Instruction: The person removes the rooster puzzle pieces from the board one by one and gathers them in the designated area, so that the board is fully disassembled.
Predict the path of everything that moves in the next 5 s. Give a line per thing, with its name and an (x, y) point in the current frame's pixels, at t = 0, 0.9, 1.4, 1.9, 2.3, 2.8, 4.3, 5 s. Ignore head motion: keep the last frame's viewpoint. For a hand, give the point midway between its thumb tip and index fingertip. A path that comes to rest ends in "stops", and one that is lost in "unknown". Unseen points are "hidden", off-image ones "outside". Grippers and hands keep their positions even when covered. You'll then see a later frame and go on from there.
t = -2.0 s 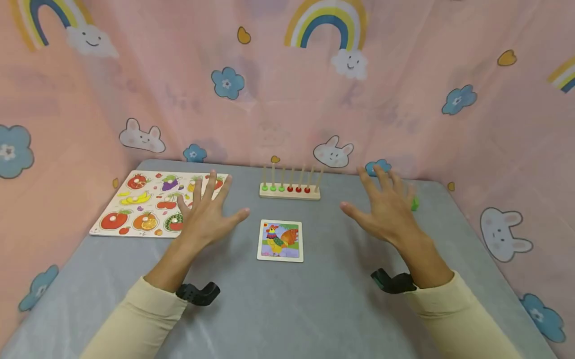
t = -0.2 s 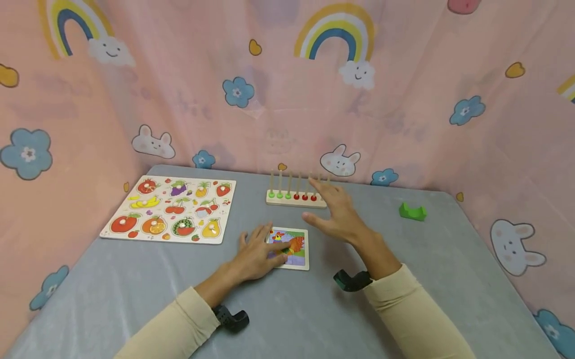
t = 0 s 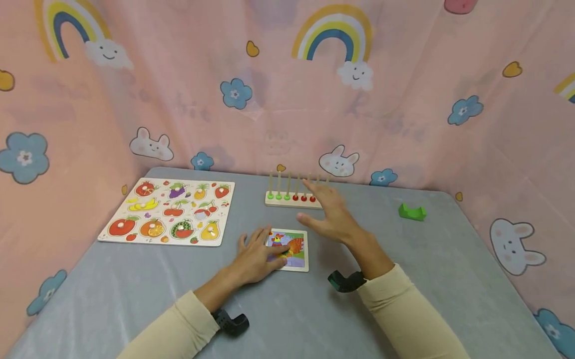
rooster head puzzle piece: (277, 237) (277, 237) (277, 237) (279, 236) (278, 235) (280, 234) (313, 216) (339, 216)
right hand: (308, 198) (284, 217) (280, 231) (280, 237) (281, 237) (281, 236) (322, 215) (349, 214)

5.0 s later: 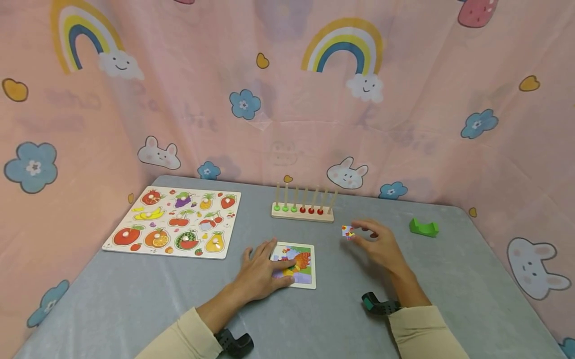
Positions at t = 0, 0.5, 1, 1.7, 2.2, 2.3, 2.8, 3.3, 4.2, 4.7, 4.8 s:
rooster head puzzle piece: (348, 231) (354, 238) (353, 241) hidden hidden hidden (353, 243) stops
right hand: (358, 229) (363, 235) (364, 238) (347, 223) (322, 223) (317, 225) (302, 234) (299, 246) stops

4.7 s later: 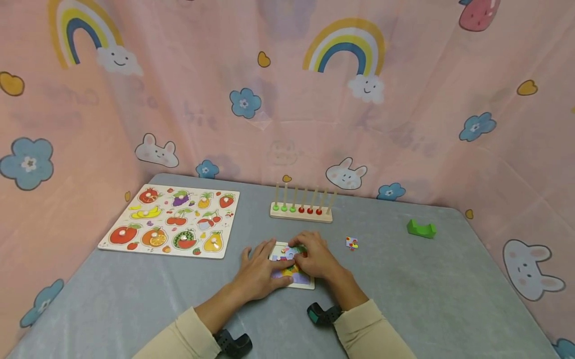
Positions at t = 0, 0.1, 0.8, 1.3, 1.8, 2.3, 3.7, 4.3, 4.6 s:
lavender and green puzzle piece: (292, 252) (293, 252) (293, 252) (292, 251) (295, 247) (308, 238) (371, 235) (374, 243) (373, 245)
right hand: (300, 250) (300, 250) (300, 251) (300, 250) (305, 243) (318, 236) (379, 233) (384, 239) (384, 242)

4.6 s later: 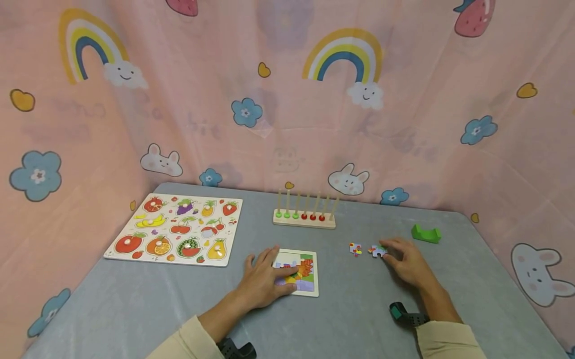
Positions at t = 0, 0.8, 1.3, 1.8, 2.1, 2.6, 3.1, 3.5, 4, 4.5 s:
orange and green tail puzzle piece: (307, 261) (307, 261) (307, 261) (307, 261) (307, 261) (307, 261) (307, 260) (307, 260) (309, 260) (317, 251)
right hand: (388, 248) (385, 235) (370, 224) (343, 227) (325, 234) (312, 249) (310, 256) (311, 259) (314, 258) (326, 247)

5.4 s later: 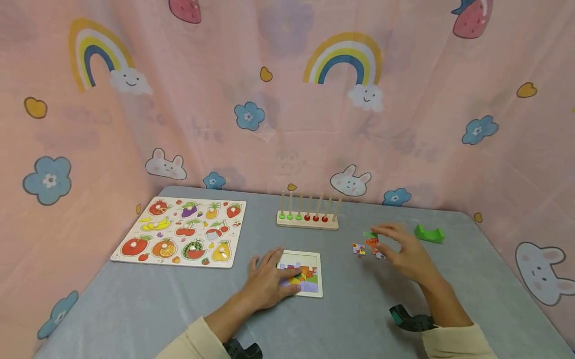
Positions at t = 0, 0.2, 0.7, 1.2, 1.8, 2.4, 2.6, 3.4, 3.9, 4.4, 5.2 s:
orange and green tail puzzle piece: (372, 238) (381, 240) (396, 246) (404, 253) (407, 257) stops
right hand: (380, 237) (388, 238) (404, 244) (412, 249) (417, 253) (406, 244) (395, 244) (336, 247) (304, 256) (299, 265) (300, 267)

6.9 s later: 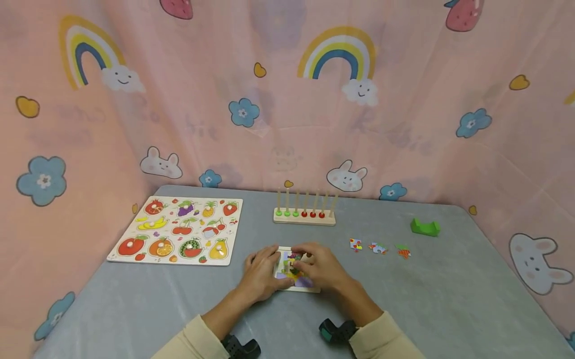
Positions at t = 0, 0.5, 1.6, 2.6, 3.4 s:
rooster chest puzzle piece: (291, 259) (314, 248) (356, 260) (358, 268) hidden
right hand: (300, 256) (324, 248) (364, 258) (366, 254) (331, 241)

